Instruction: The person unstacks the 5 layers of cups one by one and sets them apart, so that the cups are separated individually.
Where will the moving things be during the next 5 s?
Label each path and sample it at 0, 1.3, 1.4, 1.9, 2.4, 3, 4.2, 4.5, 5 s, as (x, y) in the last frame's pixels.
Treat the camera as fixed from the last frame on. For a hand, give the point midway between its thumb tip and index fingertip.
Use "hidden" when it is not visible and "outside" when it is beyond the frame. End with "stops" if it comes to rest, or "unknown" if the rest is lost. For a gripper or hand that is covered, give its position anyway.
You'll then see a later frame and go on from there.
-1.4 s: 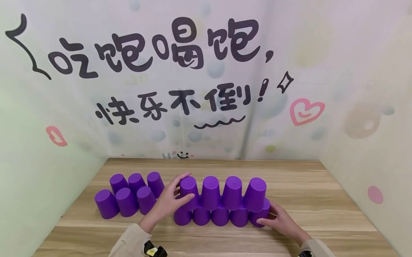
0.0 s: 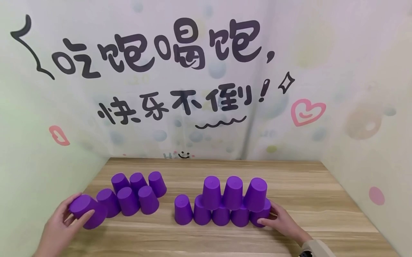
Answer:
purple plastic cup: (88, 211) (94, 223) stops
purple plastic cup: (212, 192) (212, 192) (212, 192) (212, 192) (212, 192) (212, 192) (206, 189) (178, 188) (127, 205)
left hand: (88, 200) (93, 213) (93, 213) (92, 206) (123, 170) (195, 170) (208, 180) (180, 179) (128, 196)

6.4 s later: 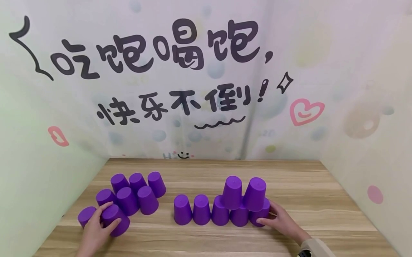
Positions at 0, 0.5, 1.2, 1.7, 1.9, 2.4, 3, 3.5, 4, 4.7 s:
purple plastic cup: (232, 192) (232, 192) (232, 192) (232, 192) (233, 191) (232, 192) (208, 185) (162, 191) (141, 212) (141, 218)
left hand: (115, 211) (116, 206) (172, 167) (229, 174) (237, 182) (237, 185) (212, 178) (165, 183) (143, 203) (143, 211)

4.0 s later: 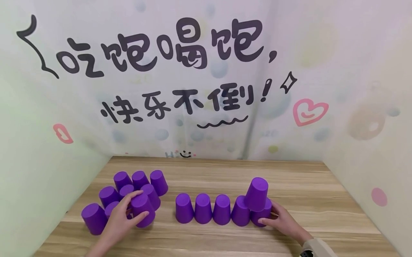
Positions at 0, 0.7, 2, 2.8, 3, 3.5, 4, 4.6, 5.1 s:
purple plastic cup: (257, 193) (257, 193) (257, 193) (257, 193) (257, 193) (259, 193) (258, 194) (249, 188) (227, 177)
left hand: (146, 201) (145, 209) (142, 198) (224, 173) (250, 180) (266, 187) (265, 187) (256, 180) (232, 169)

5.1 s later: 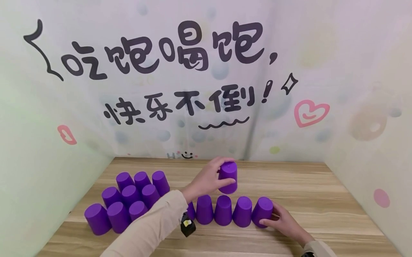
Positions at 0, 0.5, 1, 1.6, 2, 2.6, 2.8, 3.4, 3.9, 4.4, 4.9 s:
purple plastic cup: (228, 177) (194, 163) (180, 177) (177, 185) stops
purple plastic cup: (191, 211) (191, 211) (191, 211) (191, 211) (191, 211) (191, 211) (191, 211) (191, 211) (187, 208) (181, 204) (171, 200)
left hand: (234, 170) (197, 156) (183, 170) (179, 179) (180, 177) (180, 171) (179, 164) (187, 184) (188, 200) (181, 196) (173, 193)

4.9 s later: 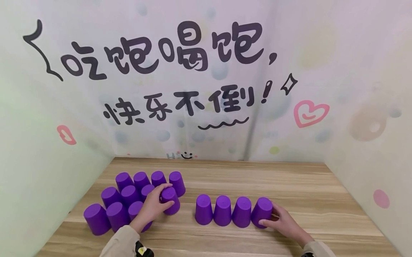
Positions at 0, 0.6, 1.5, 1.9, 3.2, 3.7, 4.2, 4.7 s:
purple plastic cup: (204, 209) (204, 209) (204, 209) (204, 209) (204, 209) (193, 209) (169, 213) (165, 218)
left hand: (172, 193) (170, 191) (169, 187) (181, 175) (207, 200) (196, 201) (173, 204) (167, 208)

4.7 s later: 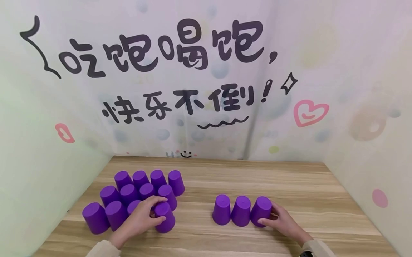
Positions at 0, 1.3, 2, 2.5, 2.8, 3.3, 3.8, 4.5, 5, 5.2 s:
purple plastic cup: (164, 217) (160, 215) (160, 207) stops
purple plastic cup: (221, 209) (221, 209) (221, 209) (222, 209) (221, 210) (209, 191) (194, 181) stops
left hand: (167, 207) (161, 200) (206, 182) (227, 201) (226, 203) (211, 183) (196, 173) stops

